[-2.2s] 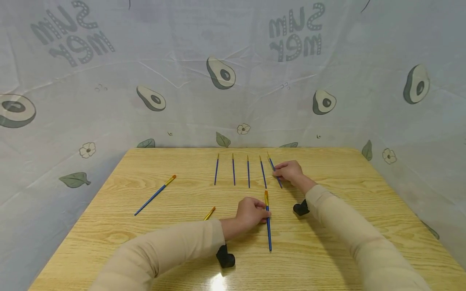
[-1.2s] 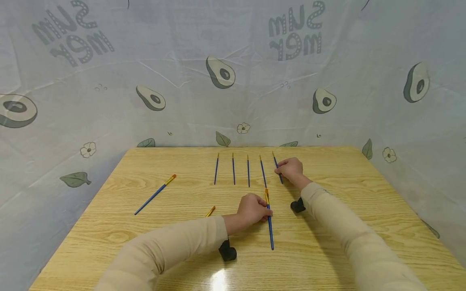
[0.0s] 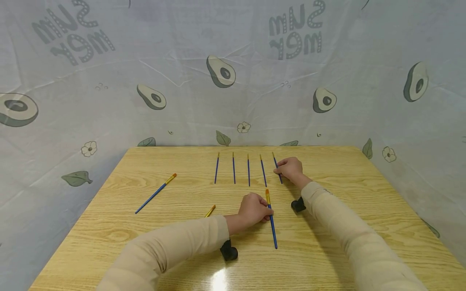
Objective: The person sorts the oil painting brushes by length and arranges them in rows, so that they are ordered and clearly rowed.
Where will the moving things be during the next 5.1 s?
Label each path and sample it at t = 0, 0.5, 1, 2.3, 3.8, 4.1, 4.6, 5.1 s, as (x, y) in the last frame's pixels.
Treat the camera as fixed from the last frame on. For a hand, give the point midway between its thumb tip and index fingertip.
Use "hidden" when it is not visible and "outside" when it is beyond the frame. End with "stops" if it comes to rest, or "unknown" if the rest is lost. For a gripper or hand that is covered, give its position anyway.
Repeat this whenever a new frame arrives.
long blue flat paintbrush: (208, 214) (208, 214) (208, 214) (208, 214) (194, 231) (193, 229) (193, 227) (193, 225)
left hand: (276, 210) (276, 209) (265, 206) (212, 209) (210, 220) (209, 220) (209, 218) (209, 213)
right hand: (280, 168) (281, 166) (288, 162) (324, 189) (339, 213) stops

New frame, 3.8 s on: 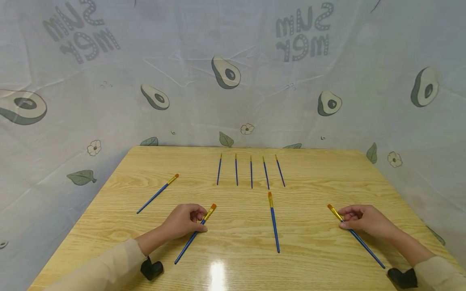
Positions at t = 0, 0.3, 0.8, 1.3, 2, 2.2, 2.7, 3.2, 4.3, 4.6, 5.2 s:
long blue flat paintbrush: (196, 233) (194, 232) (194, 230) (194, 226) (205, 222) (210, 223) (221, 226) (231, 227) (248, 227) (250, 227) (253, 227)
long blue angled paintbrush: (355, 235) (357, 235) (357, 233) (355, 232) (336, 224) (329, 222) (313, 220) (305, 218) (299, 219) stops
left hand: (212, 222) (211, 222) (211, 220) (211, 215) (219, 210) (223, 210) (233, 211) (241, 211) (254, 211) (255, 210) (258, 212)
right hand: (343, 218) (343, 219) (343, 220) (342, 218) (327, 207) (321, 205) (306, 202) (299, 201) (294, 203) stops

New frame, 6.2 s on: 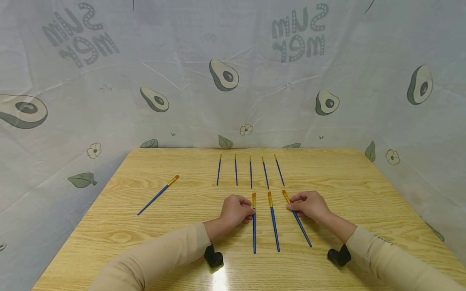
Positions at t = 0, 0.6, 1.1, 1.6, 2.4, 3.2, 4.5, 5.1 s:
long blue flat paintbrush: (159, 195) (159, 195) (159, 195) (159, 195) (159, 195) (158, 194) (159, 194) (180, 198)
left hand: (258, 209) (258, 209) (254, 205) (224, 193) (176, 182) (170, 187) (173, 186) (191, 189)

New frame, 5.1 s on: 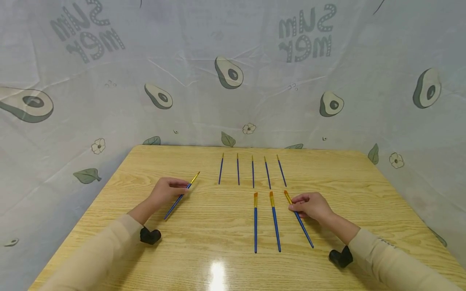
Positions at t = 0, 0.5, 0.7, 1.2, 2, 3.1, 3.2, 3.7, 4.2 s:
long blue flat paintbrush: (182, 196) (199, 202) (205, 205) (218, 215) (229, 220) stops
left hand: (193, 187) (209, 192) (215, 195) (226, 204) (236, 208) stops

